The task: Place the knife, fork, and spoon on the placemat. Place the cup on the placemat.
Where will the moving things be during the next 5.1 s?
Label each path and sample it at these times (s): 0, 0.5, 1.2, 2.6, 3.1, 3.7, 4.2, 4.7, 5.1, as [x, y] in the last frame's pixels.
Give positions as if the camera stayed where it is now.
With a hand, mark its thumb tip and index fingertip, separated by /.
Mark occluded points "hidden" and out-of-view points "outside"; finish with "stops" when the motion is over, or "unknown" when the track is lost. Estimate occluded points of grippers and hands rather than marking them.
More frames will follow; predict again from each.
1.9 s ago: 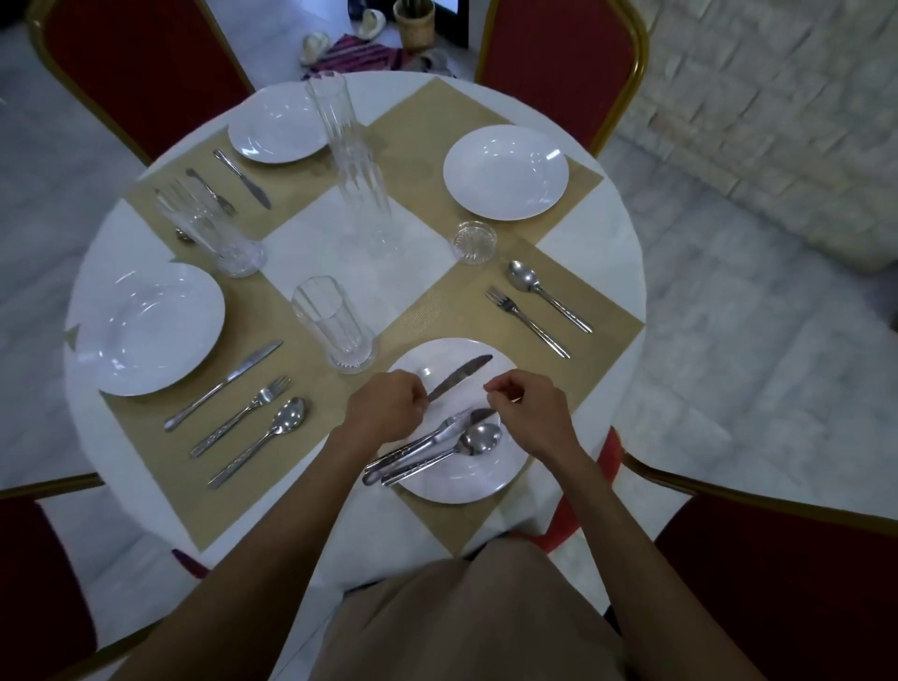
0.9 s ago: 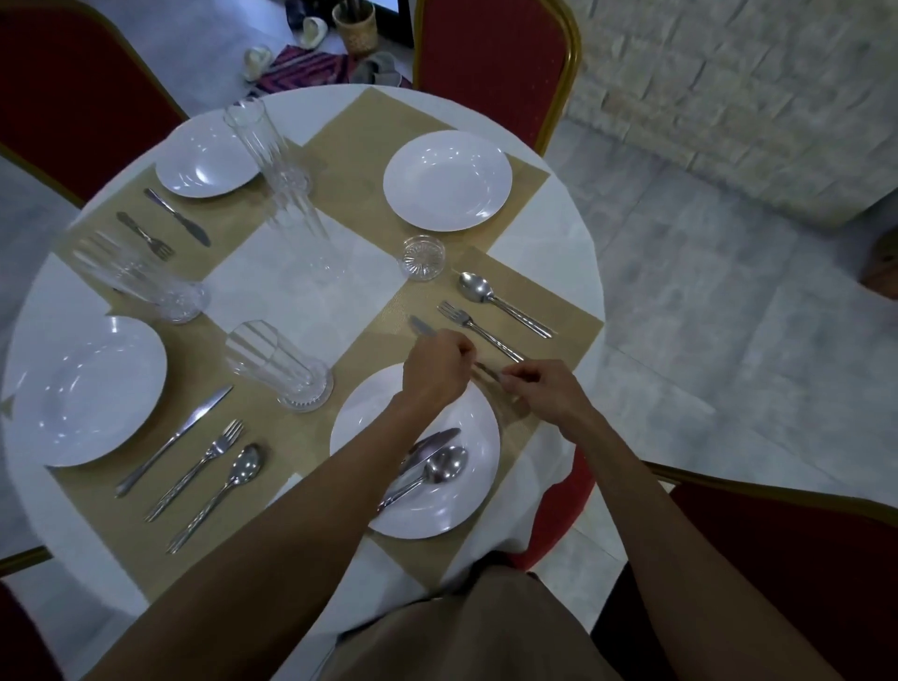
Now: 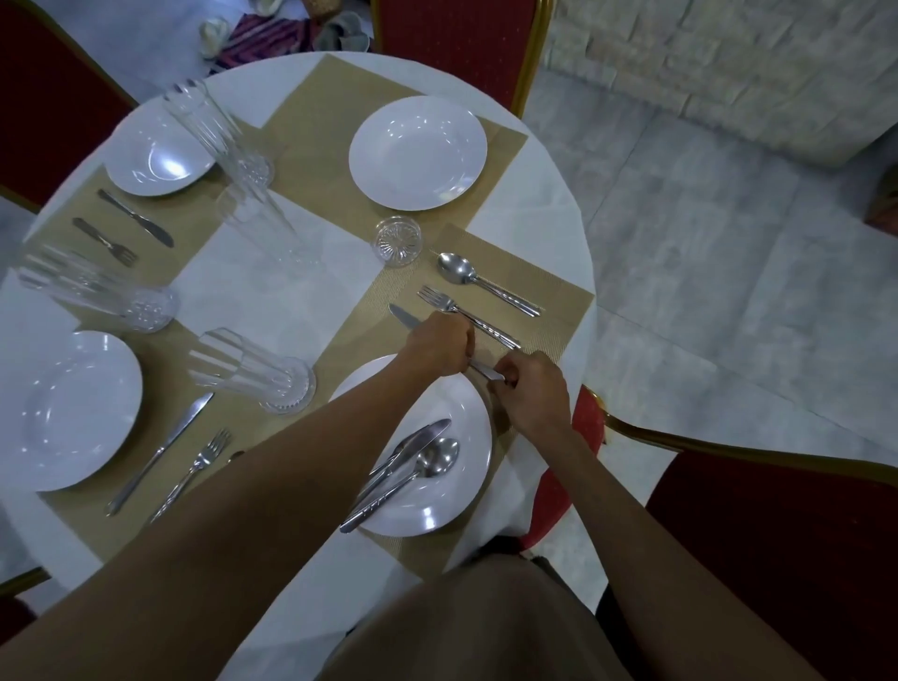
silver fork: [469, 317] [469, 317] [439, 303] [465, 315] stops
clear ribbed drinking glass: [397, 240] [397, 240] [397, 240] [372, 196] [385, 210] stops
silver table knife: [406, 451] [406, 451] [406, 451] [406, 451] [406, 451] [406, 451] [402, 454] [411, 461] [466, 493]
silver fork: [369, 476] [369, 476] [369, 476] [369, 476] [369, 476] [369, 476] [386, 481] [404, 486] [468, 531]
silver spoon: [407, 479] [407, 479] [407, 479] [407, 479] [407, 479] [407, 479] [414, 476] [418, 475] [478, 513]
left hand: [463, 360]/[466, 353] [456, 357]/[464, 353] [410, 303]/[409, 292] [337, 203]/[339, 165] [359, 220]/[360, 176] [385, 345]/[383, 322] [381, 478]/[367, 506] [409, 485]/[400, 513] [477, 539]/[482, 556]
right hand: [497, 382]/[500, 369] [497, 379]/[501, 369] [447, 314]/[447, 298] [343, 196]/[364, 160] [365, 213]/[386, 183] [420, 322]/[421, 309] [421, 485]/[419, 511] [408, 499]/[400, 509] [480, 550]/[476, 546]

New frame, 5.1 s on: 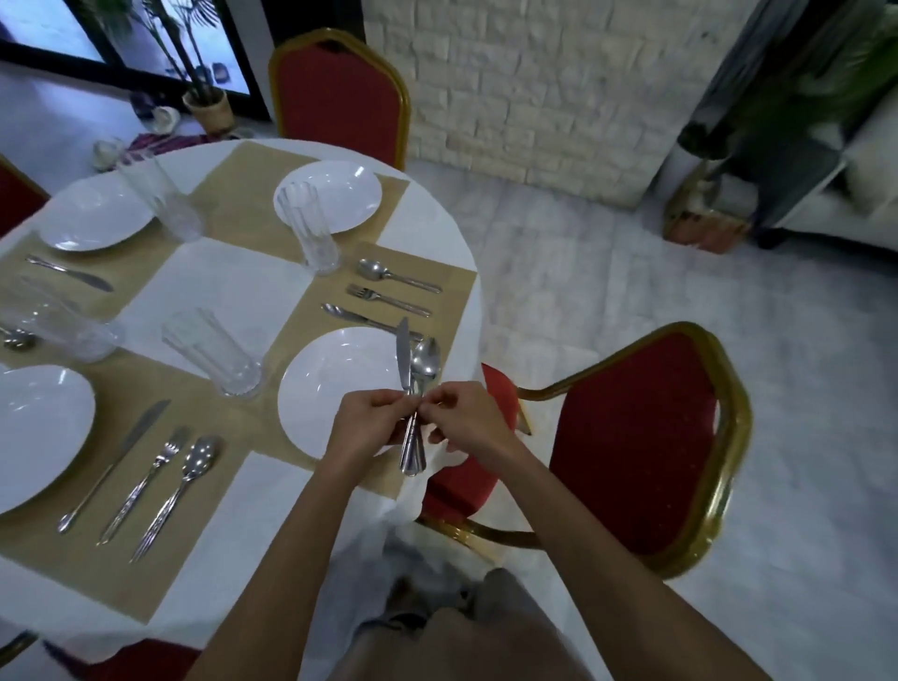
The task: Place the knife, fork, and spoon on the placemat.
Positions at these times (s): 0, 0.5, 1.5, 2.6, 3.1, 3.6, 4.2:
silver table knife: [407, 386] [649, 329] [693, 210] [412, 134] [313, 136] [261, 154] [232, 171]
silver fork: [413, 407] [666, 358] [714, 221] [431, 134] [330, 131] [278, 146] [249, 157]
silver spoon: [418, 399] [659, 342] [704, 219] [424, 133] [325, 131] [261, 141] [227, 173]
left hand: [419, 398]/[424, 403] [682, 345]/[688, 347] [715, 208]/[718, 212] [426, 121]/[430, 119] [321, 124]/[326, 123] [270, 141]/[274, 137] [236, 154]/[242, 157]
right hand: [422, 404]/[419, 406] [680, 347]/[678, 361] [723, 208]/[720, 216] [428, 125]/[430, 127] [318, 122]/[320, 126] [260, 132]/[261, 135] [227, 169]/[227, 167]

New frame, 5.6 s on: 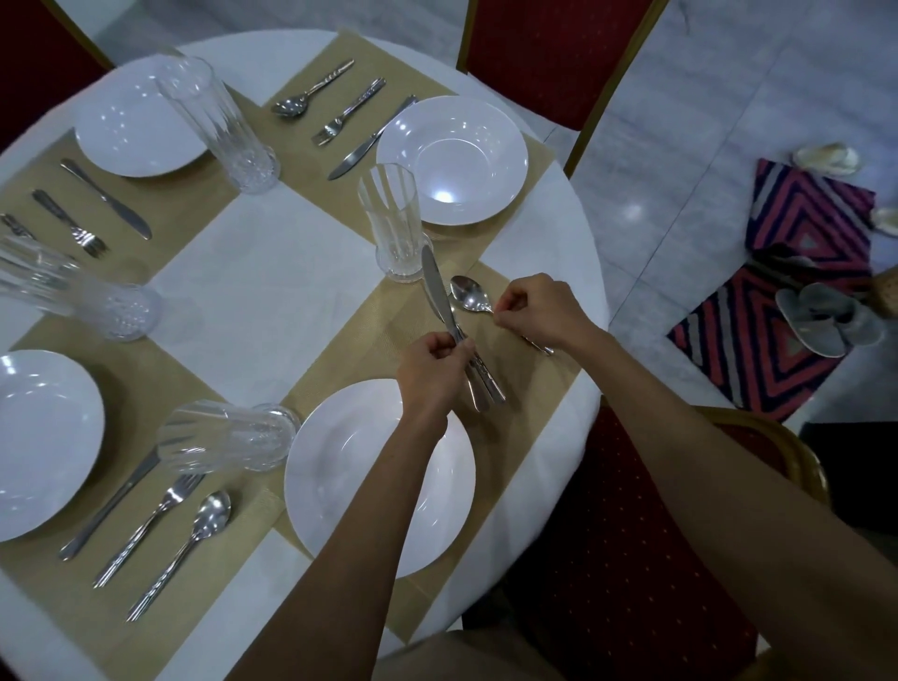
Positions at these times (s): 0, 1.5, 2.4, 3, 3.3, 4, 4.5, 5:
silver table knife: [456, 323] [457, 374] [456, 357] [450, 370] [452, 371] [448, 372] stops
left hand: [469, 341]/[468, 344] [474, 385]/[474, 387] [474, 385]/[479, 386] [477, 402]/[488, 402] [490, 397]/[497, 397] [482, 399]/[490, 394] stops
right hand: [497, 318]/[498, 314] [496, 370]/[491, 365] [511, 406]/[508, 409] [503, 418]/[517, 415] [510, 439]/[516, 425] [510, 426]/[512, 417] stops

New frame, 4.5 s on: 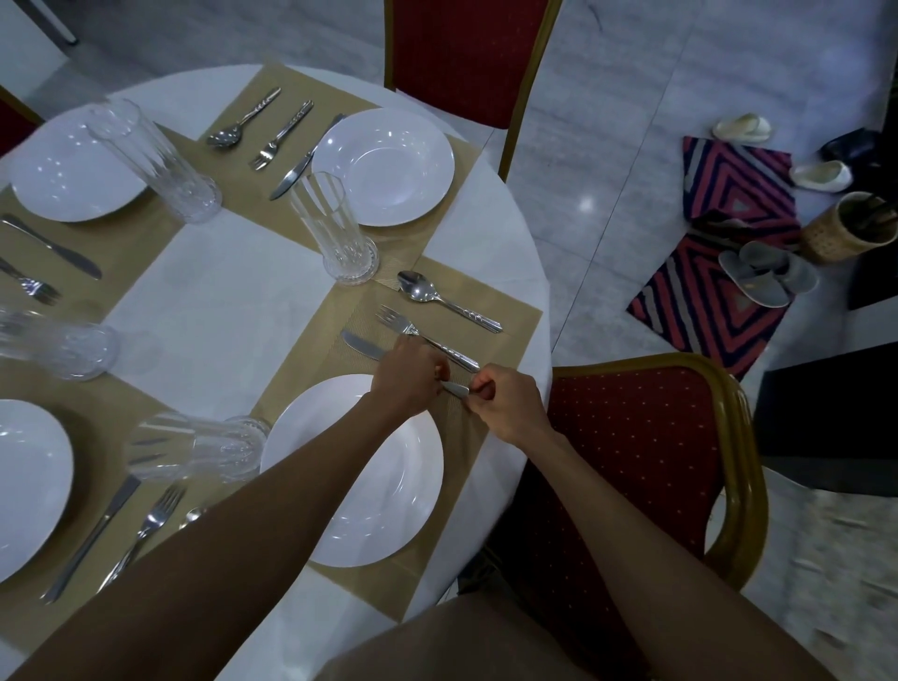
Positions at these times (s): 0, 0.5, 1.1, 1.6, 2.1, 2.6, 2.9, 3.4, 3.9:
left hand: [440, 379]/[448, 373] [439, 380]/[447, 374] [437, 385]/[447, 377] [438, 358]/[445, 353] [445, 349]/[442, 342] [447, 346]/[443, 336] [447, 347]/[442, 337] [464, 320]/[470, 303] [465, 315]/[463, 307]
right hand: [469, 401]/[470, 395] [468, 403]/[469, 395] [466, 405]/[468, 396] [479, 384]/[482, 377] [478, 367]/[476, 358] [475, 362]/[475, 355] [478, 361]/[477, 355] [510, 326]/[502, 324] [504, 326]/[496, 322]

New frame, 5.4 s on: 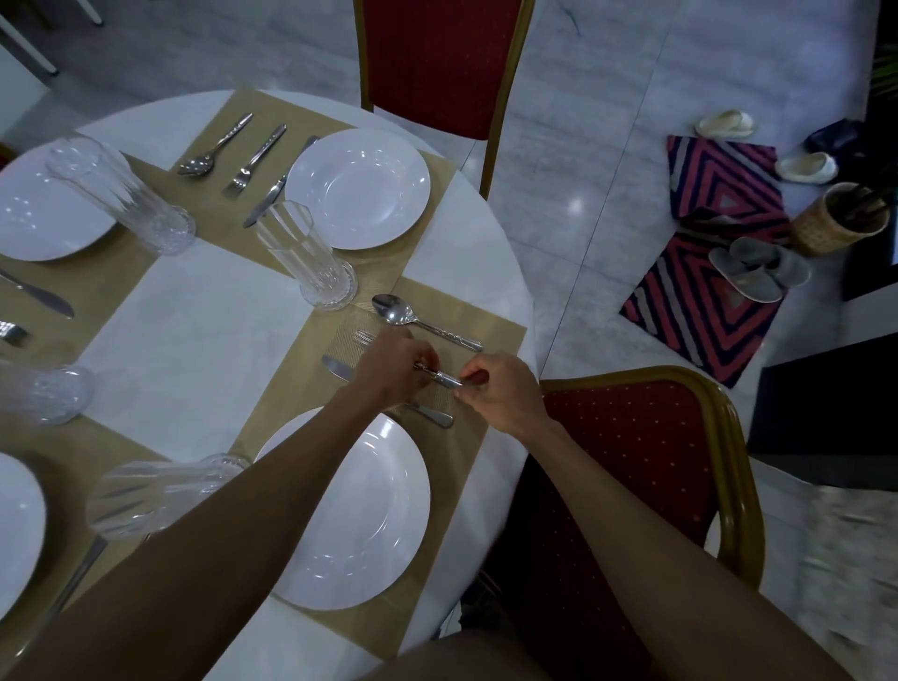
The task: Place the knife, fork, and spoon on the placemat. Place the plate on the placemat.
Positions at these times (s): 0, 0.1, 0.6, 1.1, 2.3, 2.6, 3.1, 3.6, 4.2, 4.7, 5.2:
left hand: [429, 379]/[435, 365] [432, 379]/[437, 365] [439, 381]/[446, 369] [437, 379]/[444, 370] [250, 582]/[242, 566] [271, 588]/[251, 552] [278, 606]/[277, 573] [269, 614]/[273, 574] [211, 662]/[201, 625] outside outside
right hand: [455, 390]/[459, 380] [456, 389]/[459, 380] [459, 388]/[461, 380] [460, 385]/[463, 378] [423, 511]/[444, 496] [416, 537]/[419, 534] [424, 554]/[425, 557] [432, 557]/[432, 557] [285, 615]/[285, 618] [164, 649]/[174, 631] [158, 593]/[191, 571]

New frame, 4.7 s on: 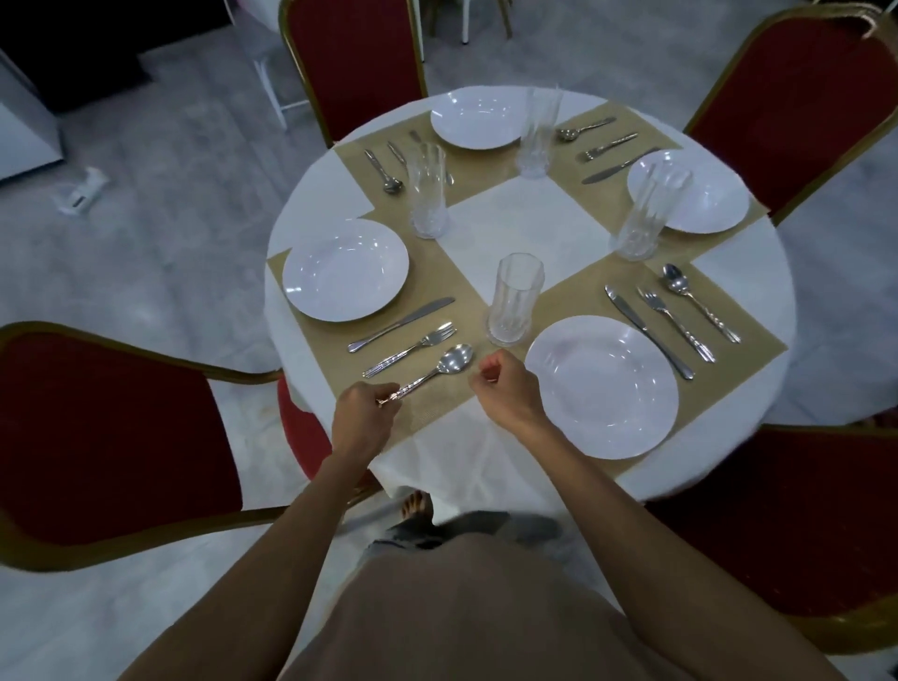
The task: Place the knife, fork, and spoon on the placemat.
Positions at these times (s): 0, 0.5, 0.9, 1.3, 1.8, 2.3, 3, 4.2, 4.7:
silver spoon: [428, 375] [427, 374] [426, 375] [427, 378] [425, 378] [423, 377] [394, 377] stops
left hand: [396, 398]/[396, 384] [382, 407]/[382, 391] [381, 405]/[381, 394] [381, 406]/[381, 396] [382, 407]/[382, 396] [382, 409]/[382, 398] [357, 379]/[353, 367] [363, 380]/[364, 375] [366, 378]/[364, 373]
right hand: [473, 376]/[478, 372] [462, 353]/[474, 358] [470, 357]/[471, 363] [472, 363]/[470, 368] [473, 367]/[473, 372] [472, 368]/[470, 370] [447, 340]/[445, 340] [415, 341]/[406, 342] [414, 342]/[404, 341]

